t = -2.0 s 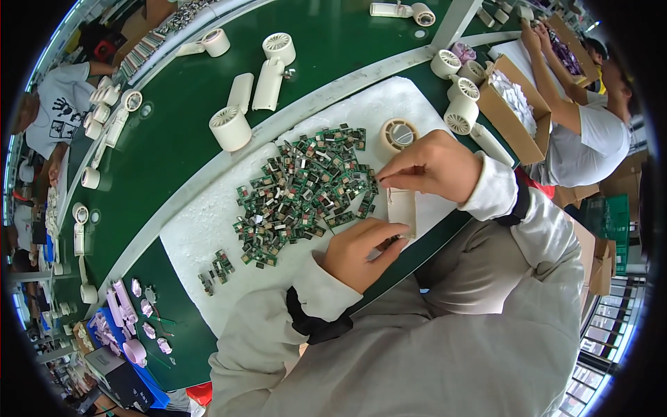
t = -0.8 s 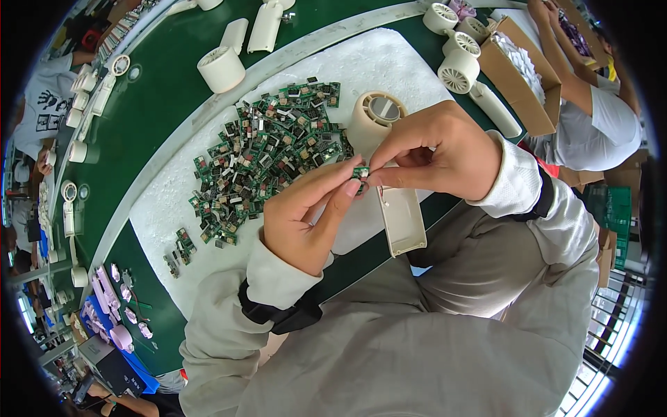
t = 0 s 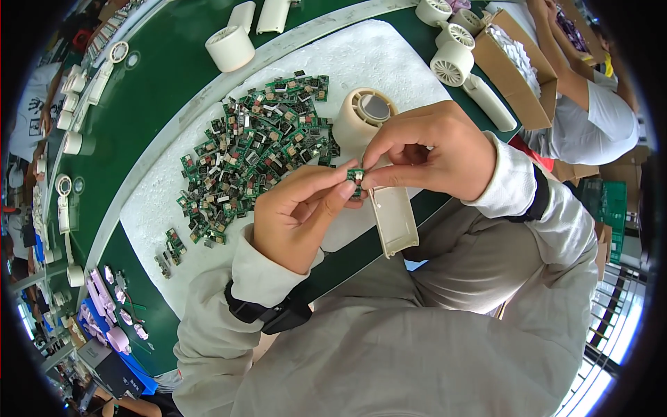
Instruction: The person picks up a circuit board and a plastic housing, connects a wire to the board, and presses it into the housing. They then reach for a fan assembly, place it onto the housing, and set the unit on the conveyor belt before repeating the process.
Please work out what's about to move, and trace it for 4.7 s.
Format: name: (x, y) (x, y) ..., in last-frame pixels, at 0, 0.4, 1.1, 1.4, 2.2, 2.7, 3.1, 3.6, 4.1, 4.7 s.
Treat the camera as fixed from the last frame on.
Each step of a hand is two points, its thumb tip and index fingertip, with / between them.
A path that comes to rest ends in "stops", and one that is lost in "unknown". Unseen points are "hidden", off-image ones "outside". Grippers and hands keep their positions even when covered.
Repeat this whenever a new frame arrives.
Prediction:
cream fan housing: (381, 172) (379, 165) (379, 159) (374, 161) (374, 170) (378, 171) (381, 173) (376, 169) (301, 10) outside
small green circuit board: (355, 178) (350, 173) (352, 171) (346, 175) (344, 166) (351, 172) (358, 182) (351, 172) hidden hidden
left hand: (345, 195)/(356, 167) (341, 186)/(348, 159) (344, 184)/(348, 157) (337, 188)/(342, 162) (335, 181)/(338, 151) (341, 190)/(348, 160) (345, 197)/(356, 172) (343, 191)/(351, 166) (338, 180)/(340, 161) (325, 188)/(328, 174)
right hand: (382, 188)/(376, 171) (393, 189)/(370, 189) (406, 178)/(376, 183) (391, 193)/(369, 193) (374, 171)/(368, 158) (376, 172)/(373, 159) (377, 180)/(376, 166) (376, 146)/(360, 112) outside (523, 298)/(520, 284)

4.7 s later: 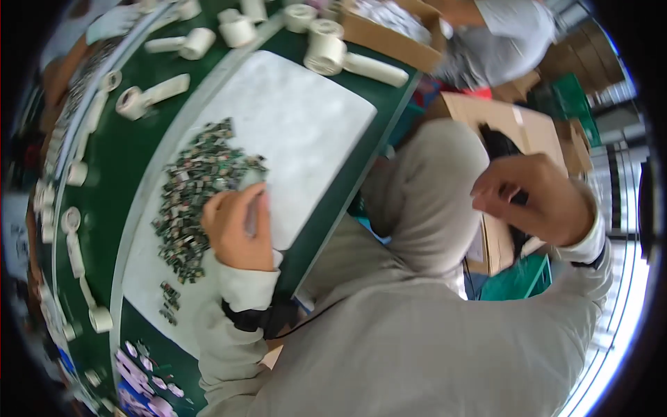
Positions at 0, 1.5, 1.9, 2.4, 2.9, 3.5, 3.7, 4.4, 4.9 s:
cream fan housing: (236, 27) (236, 27) (236, 27) (236, 27) outside outside (273, 51) (306, 131) (298, 149)
small green circuit board: hidden (268, 185) (276, 194) (282, 202) hidden hidden hidden (273, 190) (273, 197)
left hand: (262, 203)/(258, 190) (261, 198)/(251, 186) (269, 209)/(263, 198) (285, 212)/(281, 194) (297, 210)/(290, 193) (294, 210)/(288, 189) (292, 212)/(288, 194) (264, 208)/(262, 181) (273, 216)/(274, 195)
right hand: (479, 211)/(472, 200) (423, 296)/(457, 268) (423, 282)/(455, 256) (347, 121)/(364, 105) (285, 12)/outside outside (251, 6)/(264, 26) (287, 95)/(274, 84) (306, 152)/(286, 146)

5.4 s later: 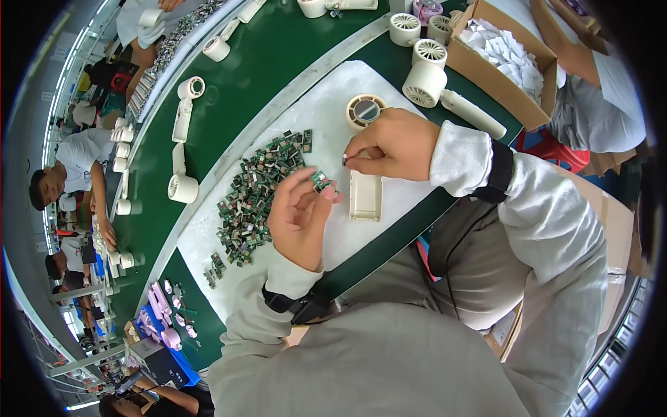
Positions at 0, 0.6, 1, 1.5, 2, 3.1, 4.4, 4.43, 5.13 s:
cream fan housing: (366, 162) (373, 158) (374, 162) (375, 167) (363, 182) (381, 187) (364, 183) stops
small green circuit board: (322, 183) (340, 187) (339, 185) (339, 184) (331, 178) (352, 192) (337, 184) (337, 185) (342, 187)
left hand: (333, 194)/(324, 171) (340, 199)/(335, 176) (340, 196)/(334, 174) (340, 196)/(335, 172) (330, 193)/(323, 170) (345, 204)/(349, 184) (335, 197)/(333, 174) (337, 198)/(334, 175) (337, 202)/(335, 179)
right hand: (358, 169)/(355, 162) (366, 163)/(361, 156) (364, 168)/(359, 158) (363, 169)/(358, 161) (348, 172)/(344, 163) (365, 186)/(360, 177) (361, 177)/(357, 169) (361, 178)/(356, 169) (362, 189)/(357, 180)

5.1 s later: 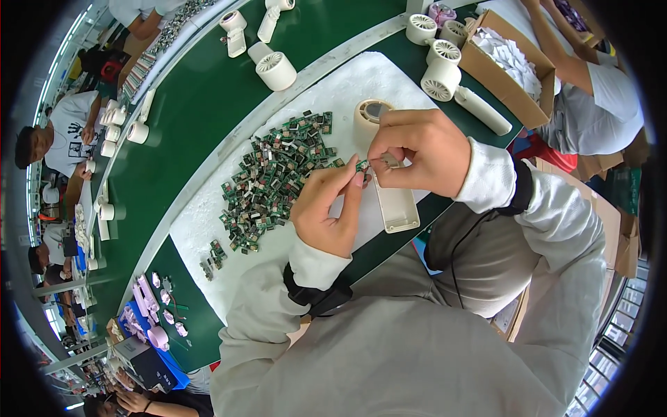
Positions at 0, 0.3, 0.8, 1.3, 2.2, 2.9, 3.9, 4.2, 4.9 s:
cream fan housing: (387, 169) (382, 162) (415, 88) outside hidden hidden hidden hidden hidden
cream fan housing: hidden hidden outside outside outside outside (392, 157) (391, 152) (382, 151)
small green circuit board: (363, 168) (359, 159) (400, 67) hidden hidden hidden hidden hidden hidden
small green circuit board: hidden hidden hidden hidden hidden (369, 186) (392, 213) stops
left hand: (356, 184)/(356, 160) (354, 178)/(354, 152) (366, 183)/(371, 166) (378, 188)/(385, 171) (389, 238)/(386, 216) (374, 196)/(371, 175) (384, 217)/(397, 199) (381, 219)/(394, 199) (379, 223)/(393, 200)
right hand: (386, 169)/(382, 159) (378, 172)/(380, 162) (417, 65)/(412, 67) outside outside outside (403, 163)/(386, 153) (401, 168)/(379, 157) (392, 187)/(367, 169)

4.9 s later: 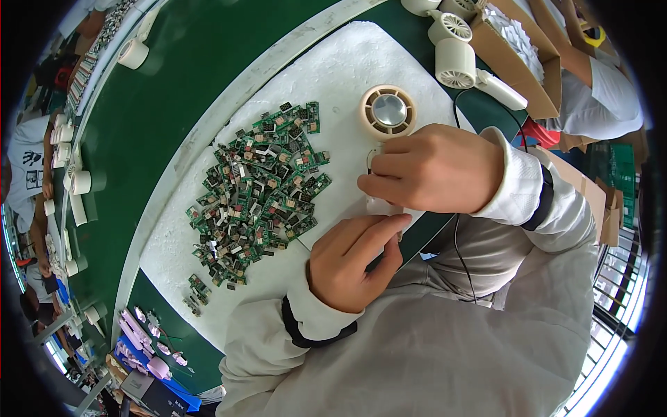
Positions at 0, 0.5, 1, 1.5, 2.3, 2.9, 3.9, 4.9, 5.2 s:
cream fan housing: (384, 151) (381, 149) (384, 159) (390, 167) (385, 182) (387, 187) (377, 185) (384, 186) (386, 184)
small green circuit board: (399, 236) (398, 233) (349, 200) (343, 191) (347, 187) (353, 191) (341, 183) (359, 192) (362, 191)
left hand: (384, 240)/(403, 217) (385, 237)/(401, 215) (359, 213)/(354, 180) (348, 207)/(342, 171) (346, 208)/(339, 179) (350, 212)/(345, 181) (338, 205)/(333, 178) (355, 210)/(353, 182) (357, 210)/(355, 182)
right hand: (396, 194)/(366, 176) (374, 180)/(366, 168) (385, 184)/(370, 171) (384, 179)/(372, 171) (377, 188)/(367, 177) (381, 189)/(371, 175) (383, 188)/(370, 171) (388, 189)/(381, 177) (391, 186)/(385, 174)

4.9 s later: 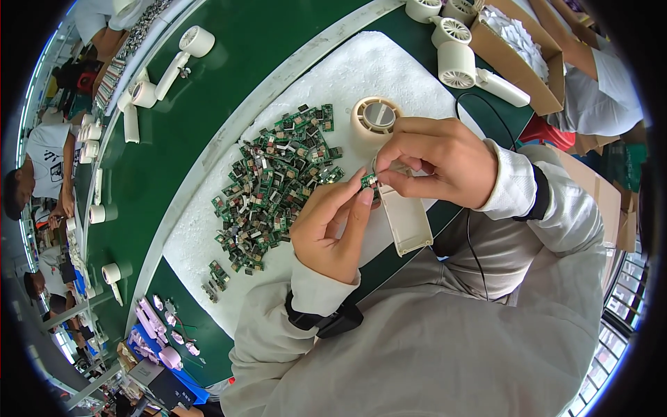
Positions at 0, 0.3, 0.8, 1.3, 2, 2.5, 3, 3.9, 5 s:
cream fan housing: (392, 177) (394, 176) (389, 174) (385, 174) (397, 75) outside stops
small green circuit board: (369, 182) (371, 182) (367, 181) (366, 178) (395, 52) hidden hidden hidden hidden
left hand: (365, 200)/(363, 173) (367, 200)/(365, 174) (364, 198)/(362, 172) (364, 198)/(362, 172) (359, 187)/(357, 161) (384, 198)/(389, 180) (394, 207)/(408, 187) (397, 216)/(407, 202) (398, 224)/(415, 209)
right hand: (395, 180)/(388, 168) (398, 177)/(391, 165) (392, 177)/(386, 165) (387, 192)/(387, 182) (422, 48)/(412, 58) outside outside outside outside

